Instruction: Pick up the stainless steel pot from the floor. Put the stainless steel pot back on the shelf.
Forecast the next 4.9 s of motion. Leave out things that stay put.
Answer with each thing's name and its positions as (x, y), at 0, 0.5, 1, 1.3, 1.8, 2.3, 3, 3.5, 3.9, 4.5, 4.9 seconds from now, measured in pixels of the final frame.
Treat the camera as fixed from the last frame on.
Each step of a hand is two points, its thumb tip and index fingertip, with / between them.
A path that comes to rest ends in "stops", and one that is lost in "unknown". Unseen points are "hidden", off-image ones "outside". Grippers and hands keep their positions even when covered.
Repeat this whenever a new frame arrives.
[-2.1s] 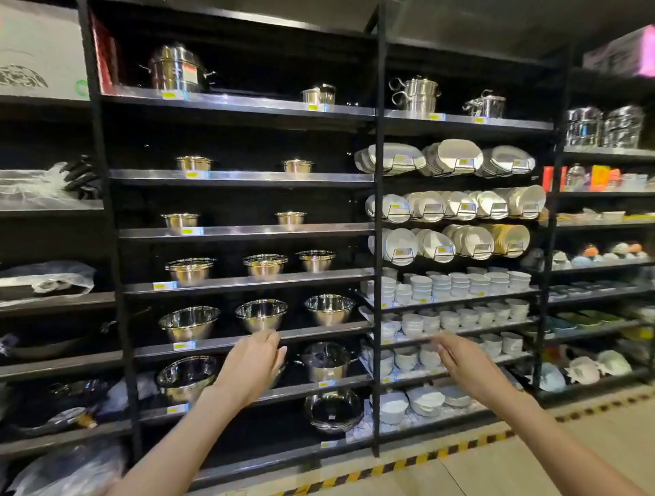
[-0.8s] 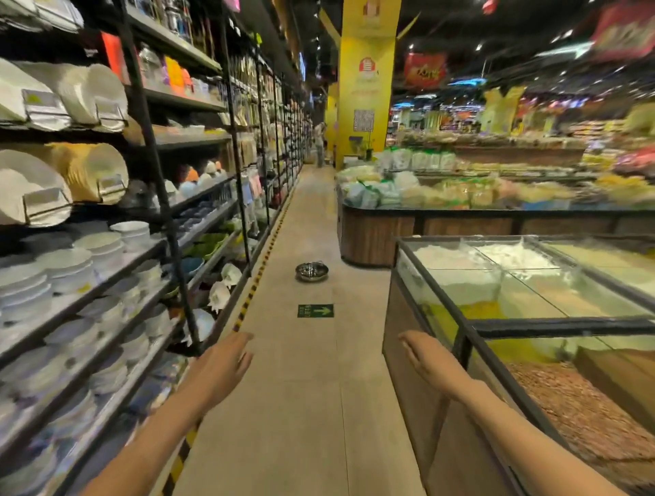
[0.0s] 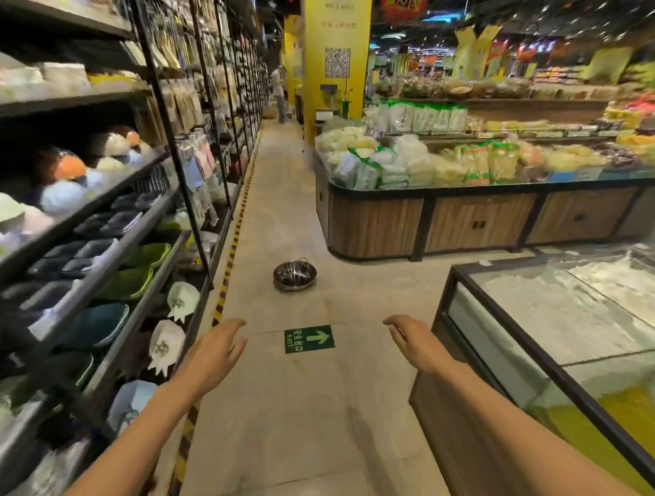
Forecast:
divided stainless steel pot: (295, 275) (295, 275) (295, 275) (295, 275) (295, 275) (295, 275) (294, 277) (290, 257) (286, 214) (269, 183) (240, 189)
left hand: (245, 337)/(244, 322) (264, 227)/(262, 224) (264, 189)/(262, 188) (264, 183)/(263, 183) (266, 211)/(265, 212) (274, 262)/(272, 259) (276, 275)/(276, 271) (273, 256)/(271, 248) (269, 212)/(266, 206) (248, 185)/(241, 177) (232, 186)/(216, 186)
right hand: (390, 326)/(384, 323) (343, 220)/(340, 222) (327, 187)/(327, 192) (315, 184)/(315, 189) (310, 208)/(310, 210) (313, 260)/(313, 258) (312, 270)/(312, 269) (308, 253)/(310, 247) (306, 210)/(307, 203) (289, 174)/(286, 169) (250, 180)/(242, 176)

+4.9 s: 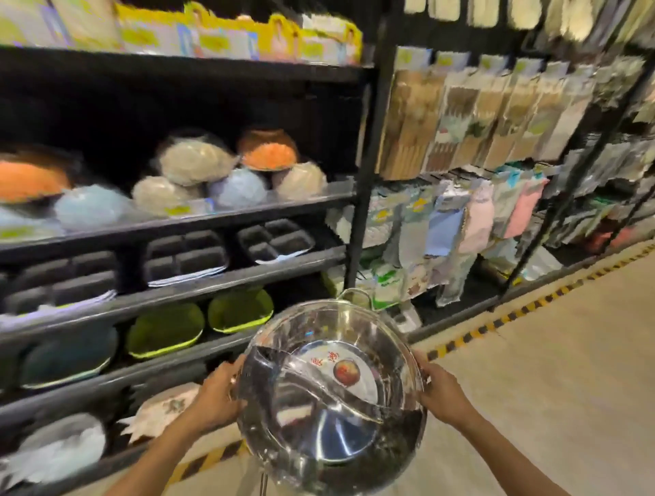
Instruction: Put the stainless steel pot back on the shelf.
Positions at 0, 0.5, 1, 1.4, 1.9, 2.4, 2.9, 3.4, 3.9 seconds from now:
divided stainless steel pot: (332, 397) outside hidden hidden hidden hidden hidden hidden hidden
left hand: (264, 397)/(263, 349) outside unknown
right hand: (404, 389)/(403, 355) (84, 455)/(61, 420) outside unknown

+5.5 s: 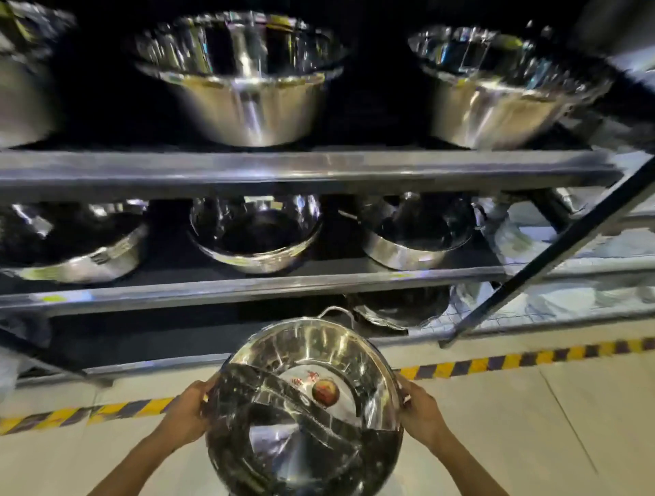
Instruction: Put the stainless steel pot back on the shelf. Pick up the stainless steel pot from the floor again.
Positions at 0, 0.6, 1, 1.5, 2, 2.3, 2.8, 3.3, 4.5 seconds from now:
divided stainless steel pot: (304, 411) (288, 363) (284, 343) (277, 310) (279, 302) (268, 313) stops
left hand: (219, 405)/(227, 376) (234, 360)/(234, 332) (233, 333)/(234, 315) (235, 303)/(229, 286) (240, 293)/(232, 281) (212, 322)/(209, 309) outside unknown
right hand: (392, 408)/(388, 379) (343, 360)/(351, 330) (338, 344)/(344, 316) (324, 310)/(326, 294) (324, 300)/(328, 285) (309, 311)/(312, 306) (88, 353)/(87, 357) outside unknown

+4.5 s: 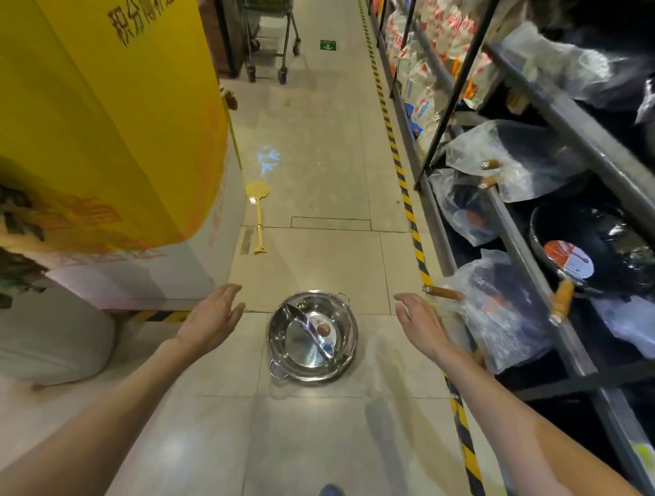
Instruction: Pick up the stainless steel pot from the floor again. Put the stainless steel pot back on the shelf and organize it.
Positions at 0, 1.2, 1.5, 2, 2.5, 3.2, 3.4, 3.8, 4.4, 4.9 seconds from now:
divided stainless steel pot: (312, 336) (309, 343) (312, 338) (371, 312) (509, 426) outside outside outside outside outside
left hand: (242, 304)/(237, 286) (273, 335)/(273, 323) (266, 326)/(270, 309) (301, 269)/(312, 241) (433, 319)/(464, 295) outside (594, 490)/outside (601, 487)/(621, 478) (550, 434)/(565, 437) (565, 430)/(582, 422)
right hand: (399, 305)/(395, 297) (351, 341)/(349, 328) (364, 338)/(365, 320) (468, 349)/(478, 319) outside outside outside outside outside outside

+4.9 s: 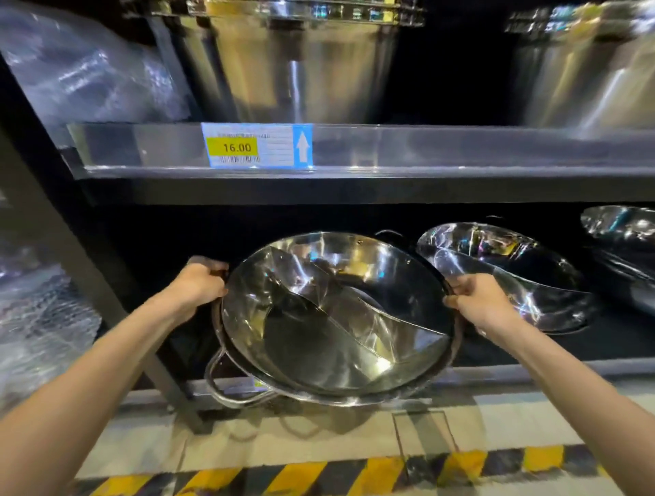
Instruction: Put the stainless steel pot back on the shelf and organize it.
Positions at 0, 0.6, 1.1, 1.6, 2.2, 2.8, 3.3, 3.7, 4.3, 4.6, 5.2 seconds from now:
divided stainless steel pot: (337, 317) (308, 295) (306, 292) (307, 291) (307, 285) (298, 285) (301, 286) (298, 285) (288, 284) (286, 283) (281, 285)
left hand: (228, 292)/(224, 266) (236, 266)/(223, 256) (229, 268)/(218, 252) (275, 356)/(220, 344) (254, 328)/(220, 318) (220, 311)/(201, 292) (217, 301)/(203, 284) (217, 297)/(200, 281) (207, 299)/(201, 285) (202, 306)/(190, 288) (507, 338)/(454, 317)
right hand: (443, 301)/(443, 295) (396, 283)/(397, 265) (392, 277)/(400, 261) (390, 283)/(400, 269) (391, 299)/(401, 284) (382, 296)/(405, 273) (381, 299)/(386, 275) (373, 307)/(380, 294) (362, 305)/(368, 276) (377, 302)/(387, 285) (616, 302)/(627, 292)

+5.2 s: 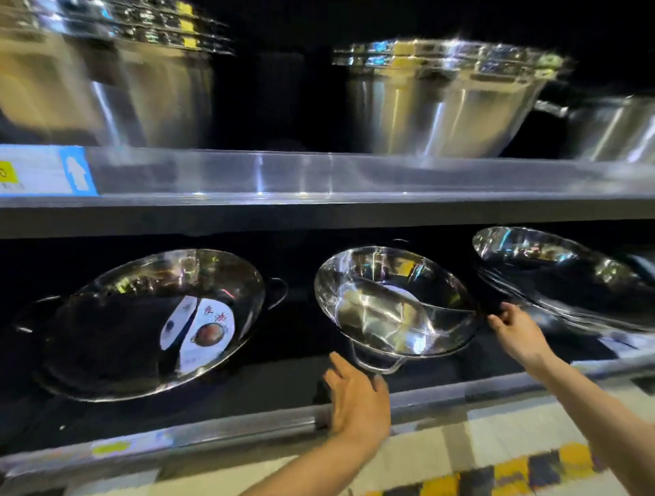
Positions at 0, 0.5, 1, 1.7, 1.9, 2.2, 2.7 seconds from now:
left hand: (374, 368)/(329, 348) (435, 355)/(382, 354) (391, 353)/(342, 330) (347, 333)/(333, 305) (355, 331)/(328, 304) (360, 332)/(324, 296) (356, 332)/(321, 296)
right hand: (490, 320)/(501, 309) (474, 334)/(478, 320) (471, 345)/(477, 332) (474, 326)/(475, 300) (469, 321)/(473, 293) (466, 318)/(473, 292) (465, 316)/(471, 291)

